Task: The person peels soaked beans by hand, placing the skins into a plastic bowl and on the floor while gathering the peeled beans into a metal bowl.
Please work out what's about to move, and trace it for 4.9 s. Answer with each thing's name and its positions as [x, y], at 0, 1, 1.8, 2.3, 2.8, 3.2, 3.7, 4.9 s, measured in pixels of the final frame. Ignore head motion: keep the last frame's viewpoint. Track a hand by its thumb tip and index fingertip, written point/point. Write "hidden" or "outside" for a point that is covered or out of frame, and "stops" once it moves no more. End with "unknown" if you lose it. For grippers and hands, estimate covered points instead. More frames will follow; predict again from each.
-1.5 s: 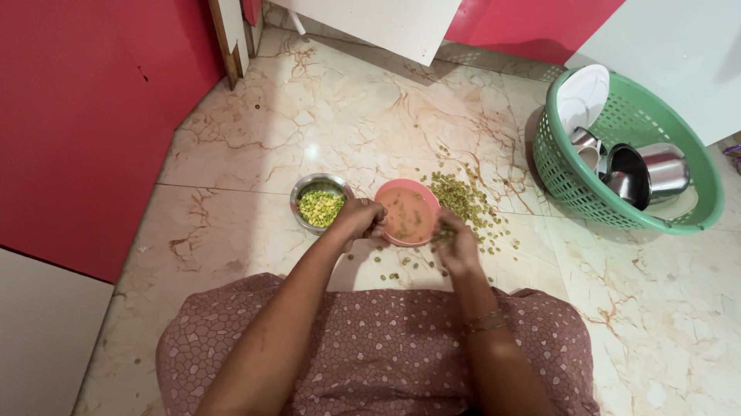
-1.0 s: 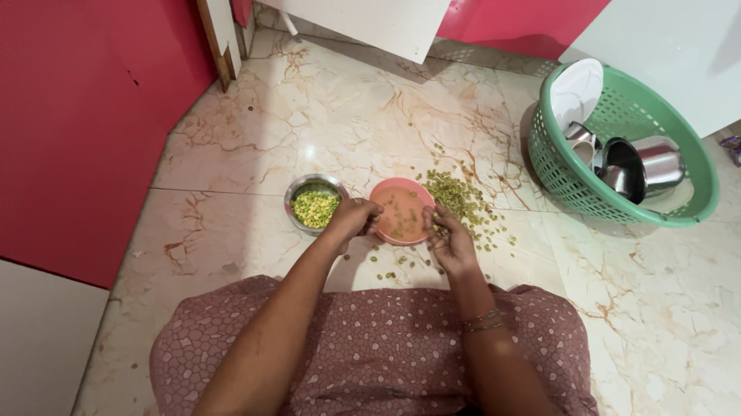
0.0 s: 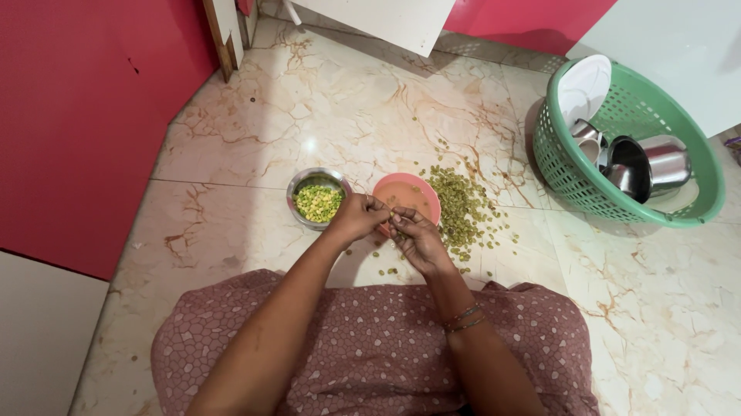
handful of soaked green beans: [403, 236] [468, 238] [408, 232] [410, 235] [411, 235] [417, 234] [453, 233] [408, 236]
right hand: [399, 219]/[396, 212] [469, 227]/[467, 215] [411, 209]/[403, 211] [406, 219]/[402, 212] [408, 217]/[401, 212] [413, 217]/[407, 215] [460, 219]/[447, 209] [405, 217]/[403, 216]

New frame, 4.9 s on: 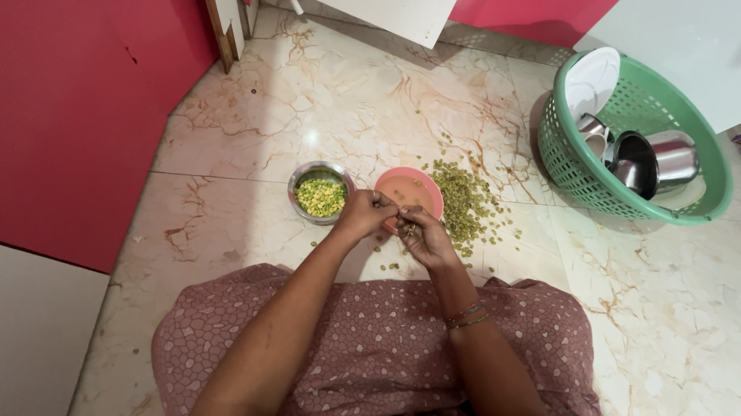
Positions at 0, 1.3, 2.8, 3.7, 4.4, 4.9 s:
handful of soaked green beans: [410, 231] [467, 230] [411, 223] [412, 227] [407, 228] [408, 233]
left hand: [393, 210]/[391, 210] [380, 200]/[385, 206] [400, 225]/[398, 213] [398, 209]/[395, 202] [387, 208]/[386, 207] [391, 212]/[389, 215]
right hand: [406, 211]/[405, 210] [474, 212]/[467, 205] [417, 203]/[395, 199] [408, 215]/[409, 206] [402, 213]/[400, 205] [403, 218]/[397, 211]

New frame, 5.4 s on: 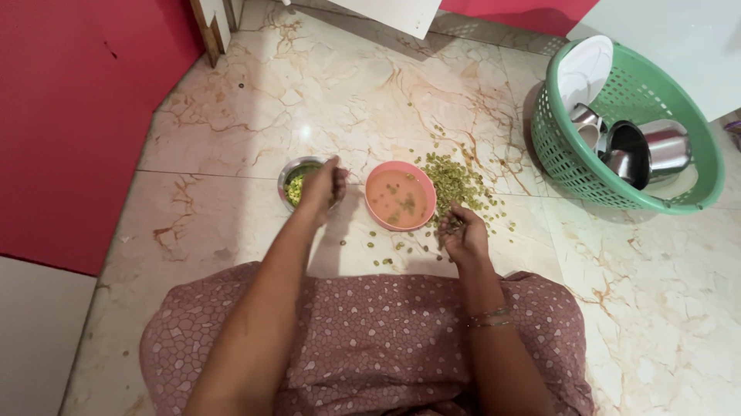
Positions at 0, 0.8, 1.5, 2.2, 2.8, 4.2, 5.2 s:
handful of soaked green beans: [455, 225] [431, 221] [402, 219] [403, 221] [405, 220] [430, 209] [409, 221]
left hand: [335, 158]/[343, 175] [355, 170]/[359, 165] [391, 202]/[385, 201] [389, 202]/[384, 201] [388, 201]/[388, 199] [372, 188]/[380, 192] [390, 201]/[390, 198]
right hand: [456, 209]/[450, 205] [437, 204]/[420, 197] [400, 208]/[390, 193] [402, 206]/[401, 199] [404, 205]/[400, 197] [435, 210]/[424, 186] [409, 201]/[402, 194]

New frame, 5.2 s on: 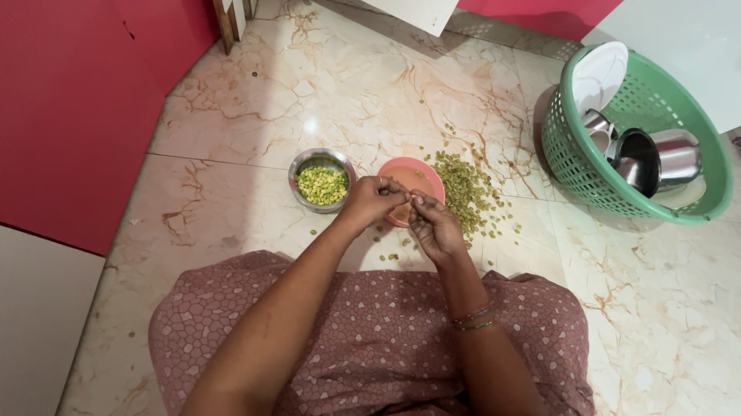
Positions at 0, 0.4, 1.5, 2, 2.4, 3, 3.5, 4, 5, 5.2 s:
handful of soaked green beans: [420, 221] [418, 222] [450, 222] [465, 219] [441, 215] [420, 215] [417, 214] [416, 216] hidden hidden
left hand: [403, 199]/[402, 196] [402, 201]/[401, 199] [378, 180]/[383, 186] [348, 168]/[347, 165] [384, 184]/[388, 176] [407, 199]/[405, 194] [405, 203]/[401, 197] [406, 206]/[403, 202] [405, 213]/[405, 215] [404, 214]/[405, 215]
right hand: [421, 200]/[415, 193] [417, 203]/[417, 198] [449, 204]/[447, 194] [467, 224]/[467, 199] [450, 202]/[440, 191] [423, 200]/[412, 188] [419, 205]/[416, 198] [421, 209]/[417, 200] [419, 218]/[416, 211] [415, 218]/[414, 212]

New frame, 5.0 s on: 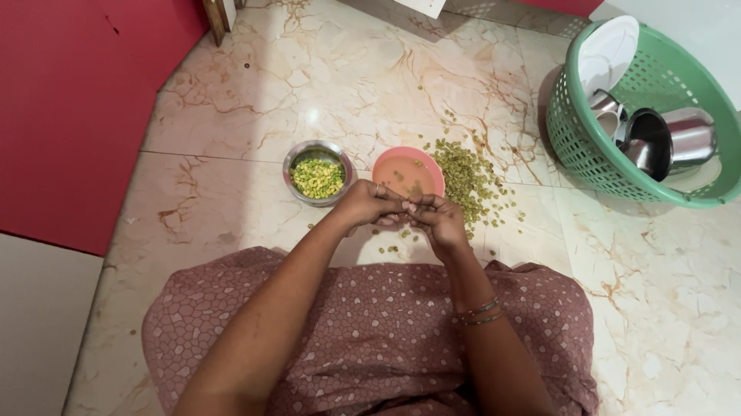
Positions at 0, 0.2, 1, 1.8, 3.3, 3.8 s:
handful of soaked green beans: hidden hidden hidden hidden [396, 208] [412, 198]
left hand: [400, 204]/[401, 205] [400, 205]/[401, 206] [346, 191]/[334, 179] [340, 186]/[344, 171] [360, 181]/[351, 169] [362, 191]/[356, 175]
right hand: [416, 207]/[412, 201] [412, 208]/[410, 202] [476, 213]/[469, 197] [474, 224]/[481, 199] [386, 222]/[385, 209] [410, 187]/[406, 181]

